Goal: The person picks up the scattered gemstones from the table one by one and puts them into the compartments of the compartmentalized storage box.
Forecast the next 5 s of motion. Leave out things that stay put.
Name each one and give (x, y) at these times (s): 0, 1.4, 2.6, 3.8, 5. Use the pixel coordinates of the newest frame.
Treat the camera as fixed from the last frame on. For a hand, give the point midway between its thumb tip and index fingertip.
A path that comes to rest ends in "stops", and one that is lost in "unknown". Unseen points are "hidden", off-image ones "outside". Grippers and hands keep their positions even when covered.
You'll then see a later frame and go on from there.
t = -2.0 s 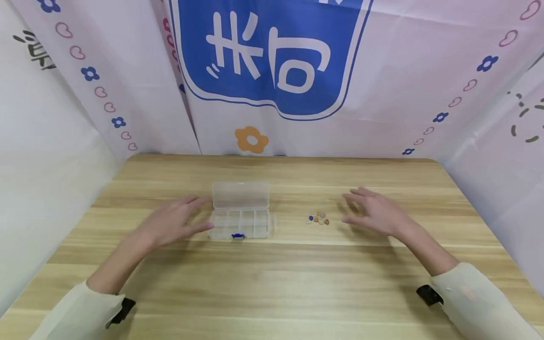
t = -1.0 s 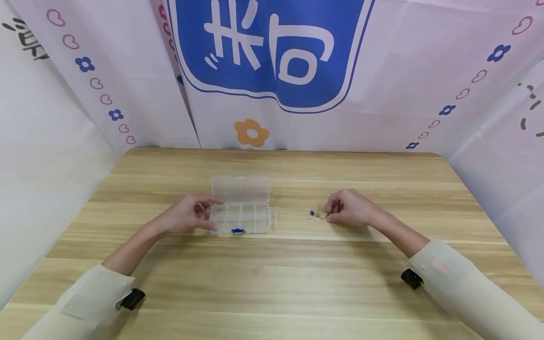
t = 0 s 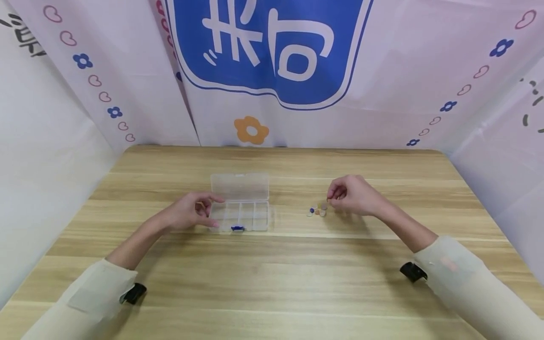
amber gemstone: (328, 201) (289, 204) (259, 206) (233, 204) (218, 208)
right hand: (322, 202) (283, 204) (254, 205) (229, 204) (223, 202)

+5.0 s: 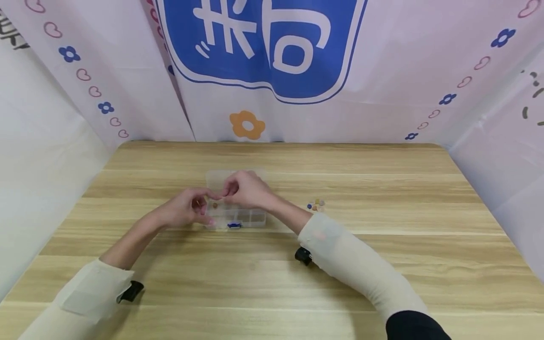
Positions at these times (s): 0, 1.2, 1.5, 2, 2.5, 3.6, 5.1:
clear gemstone: (322, 202) (322, 202) (322, 202) (321, 201) (320, 202) (304, 197) (281, 195)
right hand: (218, 200) (291, 187) (304, 187) (314, 199) (312, 203) (296, 196) (275, 195)

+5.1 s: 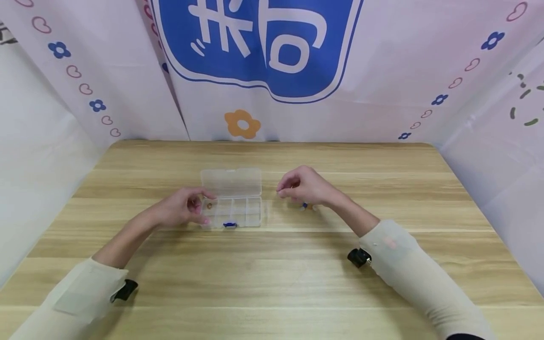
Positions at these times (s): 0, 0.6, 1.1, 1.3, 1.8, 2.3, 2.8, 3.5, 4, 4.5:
clear gemstone: (278, 195) (264, 197) (251, 200) (244, 202) (230, 205) (222, 209) (213, 212) hidden hidden hidden
right hand: (272, 194) (258, 198) (244, 200) (236, 203) (224, 207) (216, 210) (207, 213) (214, 206) (248, 197) (274, 195)

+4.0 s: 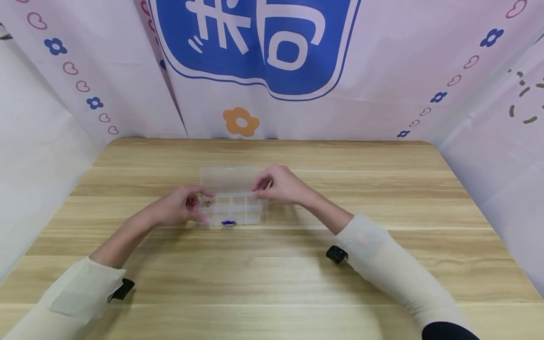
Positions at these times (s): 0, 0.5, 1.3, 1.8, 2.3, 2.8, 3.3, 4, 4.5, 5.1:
yellow gemstone: (311, 198) (311, 198) (311, 198) (310, 198) (308, 194) (298, 195) (287, 197) (276, 197) (264, 197) (243, 197)
right hand: (246, 195) (272, 193) (302, 196) (301, 198) (300, 193) (292, 195) (280, 197) (269, 198) (257, 196) (236, 196)

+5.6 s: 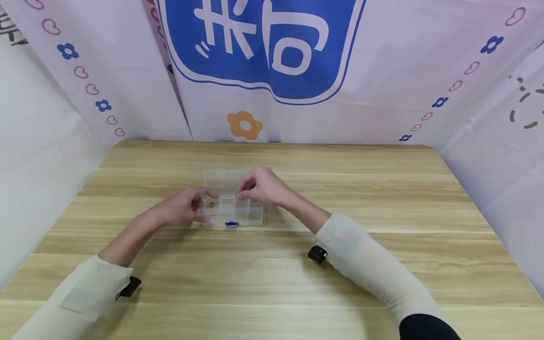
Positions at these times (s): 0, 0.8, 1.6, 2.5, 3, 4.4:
right hand: (230, 197) (222, 197) (248, 193) (306, 197) (302, 202) (297, 200)

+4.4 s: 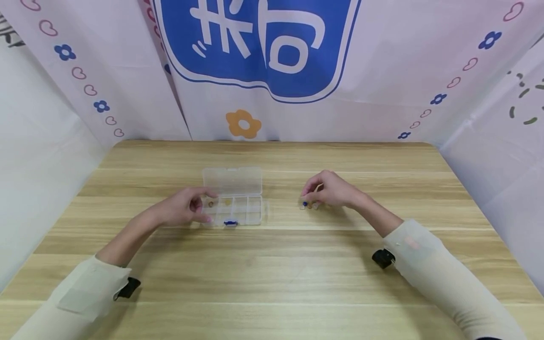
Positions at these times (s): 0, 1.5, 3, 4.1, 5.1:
white gemstone: (301, 201) (284, 202) (258, 203) (240, 207) (226, 211)
right hand: (296, 199) (279, 201) (252, 202) (235, 207) (220, 210)

